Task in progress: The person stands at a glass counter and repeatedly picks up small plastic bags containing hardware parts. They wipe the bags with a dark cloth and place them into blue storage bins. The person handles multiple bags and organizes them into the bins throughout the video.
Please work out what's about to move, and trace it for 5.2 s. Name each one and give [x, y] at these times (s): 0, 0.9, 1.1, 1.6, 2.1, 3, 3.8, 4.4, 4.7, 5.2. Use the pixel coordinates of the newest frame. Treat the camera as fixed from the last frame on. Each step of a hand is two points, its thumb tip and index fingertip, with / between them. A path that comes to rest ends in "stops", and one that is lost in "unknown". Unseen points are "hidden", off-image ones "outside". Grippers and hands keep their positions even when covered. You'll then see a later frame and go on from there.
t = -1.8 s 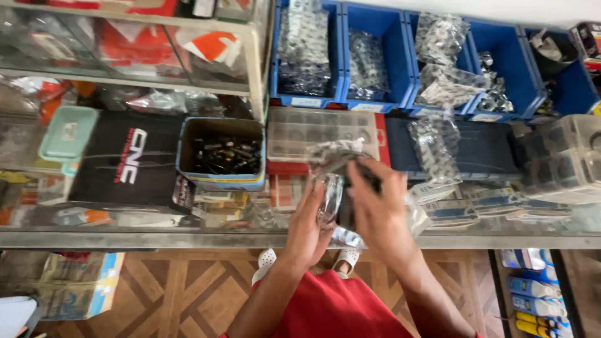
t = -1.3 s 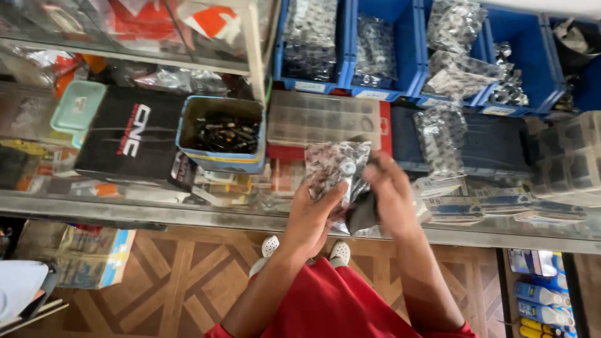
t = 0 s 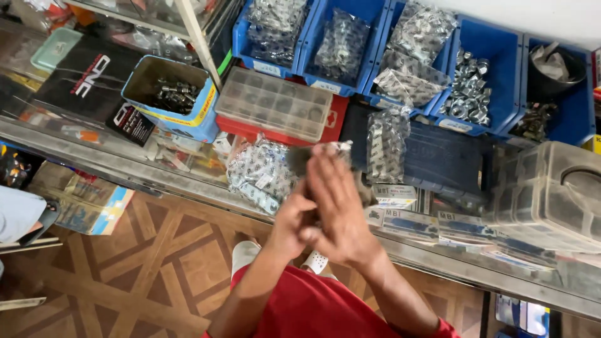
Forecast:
dark cloth: [315, 169] [332, 187] [334, 173] [339, 178] [339, 178] [339, 178] hidden hidden hidden [334, 180]
patterned plastic bag of metal parts: [329, 167] [312, 163] [287, 144] [280, 122] [316, 20] [337, 32] [338, 40] stops
patterned plastic bag of parts with white label: [260, 171] [260, 171] [260, 171] [260, 171] [260, 171] [260, 171] [260, 171] [261, 128] [276, 110] [271, 113]
left hand: [313, 199]/[324, 171] [310, 164]/[313, 146] [295, 149]/[267, 128] [271, 140]/[273, 121] [291, 74]/[301, 23] [323, 52]/[320, 56] [251, 111]/[253, 87] [238, 124]/[224, 96] [258, 125]/[269, 126] [248, 124]/[247, 131]
right hand: [300, 237]/[308, 164] [308, 215]/[328, 165] [340, 187]/[334, 168] [285, 155]/[296, 125] [311, 79]/[323, 21] [350, 59]/[357, 47] [282, 168]/[281, 127] [297, 132]/[296, 134] [303, 133]/[303, 128] [338, 192]/[332, 169]

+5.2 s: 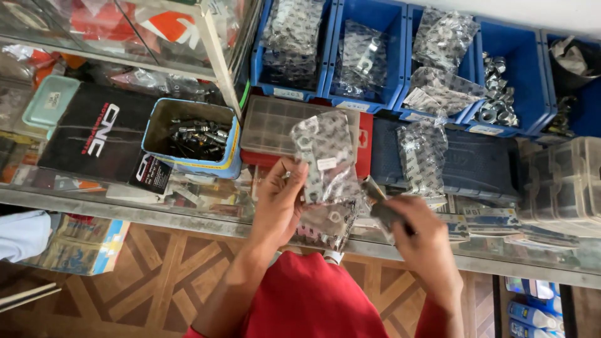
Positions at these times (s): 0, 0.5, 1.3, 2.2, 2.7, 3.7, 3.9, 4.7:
dark cloth: [387, 210] [362, 170] [361, 188] [377, 179] [381, 180] [432, 200] [413, 186] [314, 187]
patterned plastic bag of parts with white label: [326, 158] [335, 169] [345, 175] [350, 176] [346, 177] [345, 177] [347, 183] [324, 161]
left hand: [300, 172]/[298, 178] [321, 175]/[317, 188] [332, 214]/[320, 208] [344, 213]/[336, 207] [347, 196]/[345, 187] [342, 179]/[340, 190] [341, 185]/[341, 189] [299, 158]/[301, 144]
right hand: [396, 224]/[387, 202] [340, 182]/[360, 146] [335, 176]/[344, 173] [350, 172]/[359, 158] [377, 161]/[366, 150] [474, 209]/[440, 166] [415, 196]/[424, 152] [295, 261]/[295, 186]

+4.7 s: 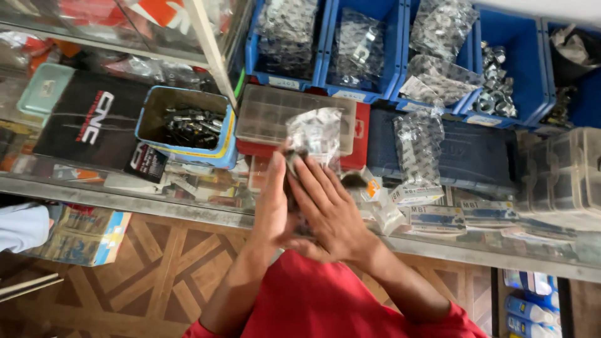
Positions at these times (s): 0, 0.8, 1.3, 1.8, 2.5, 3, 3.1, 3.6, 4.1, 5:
dark cloth: [305, 177] [361, 180] [355, 186] [307, 162] [322, 177] [341, 194] [358, 193] [374, 197] stops
patterned plastic bag of parts with white label: [315, 150] [336, 165] [344, 158] [324, 150] [299, 169] [302, 156] [326, 166] [403, 92] [416, 52] [386, 51]
left hand: [290, 145]/[294, 134] [314, 170]/[318, 140] [365, 196]/[324, 134] [294, 169]/[332, 153] [262, 186]/[299, 161] [306, 157]/[314, 127] [318, 159]/[312, 122] [383, 105]/[398, 51] [396, 36]/[391, 21] [366, 39]/[362, 42]
right hand: [284, 249]/[287, 175] [343, 197]/[344, 163] [355, 200]/[346, 178] [306, 229]/[303, 151] [309, 233]/[321, 158] [352, 203]/[345, 179] [374, 198]/[364, 179] [386, 145]/[404, 88] [391, 92]/[415, 48] [375, 102]/[370, 98]

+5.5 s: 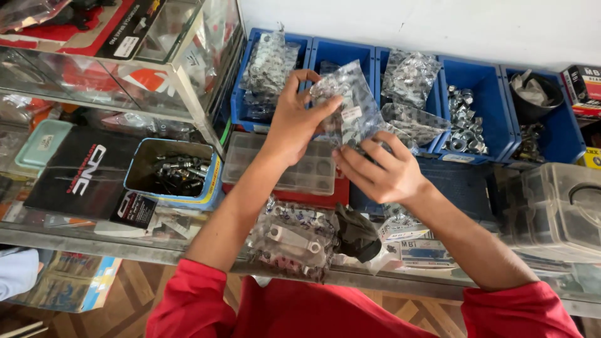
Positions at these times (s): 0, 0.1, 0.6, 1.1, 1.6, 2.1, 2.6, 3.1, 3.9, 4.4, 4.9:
dark cloth: [357, 234] [357, 234] [357, 234] [357, 234] [357, 234] [357, 234] [357, 234] [357, 234] [345, 230] [329, 235] [336, 231]
patterned plastic bag of parts with white label: [347, 105] [346, 100] [362, 66] [366, 65] [338, 92] [339, 92] [345, 84] [338, 88] [320, 102] stops
narrow clear parts bag with orange sticker: [294, 241] [294, 241] [294, 241] [294, 241] [294, 241] [294, 241] [294, 241] [294, 241] [294, 241] [291, 231] [292, 210]
left hand: [341, 102]/[329, 83] [338, 96]/[322, 75] [360, 52]/[360, 32] [330, 123]/[339, 99] [320, 112]/[323, 117] [329, 118]/[330, 96] [326, 116]/[339, 93] [322, 120]/[333, 91] [285, 247]/[260, 220] [282, 226]/[265, 204] [276, 211]/[266, 187]
right hand: [341, 155]/[341, 158] [347, 148]/[336, 150] [363, 105]/[358, 99] [378, 79]/[372, 71] [350, 87]/[352, 89] [346, 124]/[343, 94] [350, 118]/[351, 98] [349, 118]/[347, 95] [354, 235]/[339, 228] [293, 267]/[312, 227] [307, 232]/[322, 224]

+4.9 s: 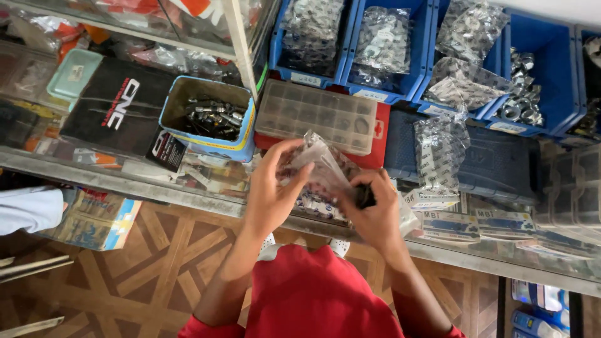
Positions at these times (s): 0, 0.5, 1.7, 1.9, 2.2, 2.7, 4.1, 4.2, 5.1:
dark cloth: [363, 195] [383, 197] [339, 173] [342, 169] [350, 170] [336, 180] [347, 175] [352, 168] [330, 193]
narrow clear parts bag with orange sticker: [326, 167] [362, 156] [335, 152] [346, 157] [351, 158] [330, 156] [327, 160] [333, 160] [324, 162]
left hand: [313, 164]/[303, 139] [307, 173]/[285, 147] [323, 160]/[335, 147] [331, 172]/[345, 163] [337, 167]/[353, 153] [319, 172]/[322, 147] [327, 165]/[339, 156] [325, 169]/[337, 161] [297, 138]/[343, 135]
right hand: [336, 193]/[353, 186] [375, 169]/[378, 171] [353, 207]/[334, 178] [359, 192]/[346, 170] [373, 166]/[366, 149] [348, 187]/[350, 175] [345, 179]/[342, 171] [351, 168]/[351, 160] [323, 210]/[321, 195]

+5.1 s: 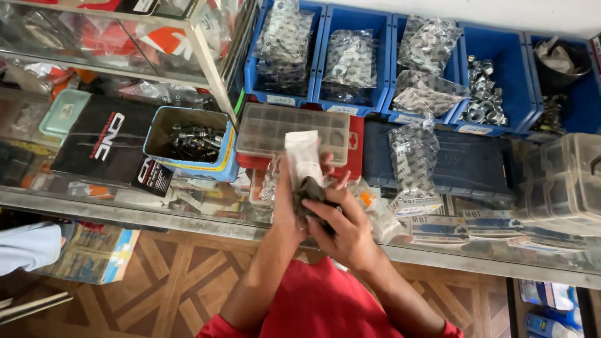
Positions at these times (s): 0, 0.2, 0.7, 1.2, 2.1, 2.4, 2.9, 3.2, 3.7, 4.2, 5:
dark cloth: [315, 199] [314, 187] [290, 182] [323, 161] [367, 201] [367, 201] [367, 201] [367, 201] [367, 201] [350, 187] [325, 180]
narrow clear parts bag with orange sticker: [305, 169] [304, 173] [294, 172] [317, 184] [314, 156] [329, 160] [357, 64] [360, 27] [348, 49] stops
left hand: [278, 150]/[320, 143] [278, 154]/[309, 130] [257, 144]/[321, 130] [305, 161]/[335, 146] [324, 153]/[327, 149] [333, 155]/[342, 160] [365, 54]/[353, 40] [365, 14]/[343, 9] [355, 42]/[339, 22] [282, 197]/[259, 176] [269, 186]/[261, 178]
right hand: [308, 215]/[304, 201] [315, 200]/[308, 187] [295, 224]/[284, 200] [336, 193]/[315, 172] [332, 207]/[353, 154] [335, 189]/[339, 163] [363, 108]/[378, 37] [378, 69]/[366, 40] [369, 85]/[358, 59] [339, 211]/[340, 166] [305, 197]/[314, 161]

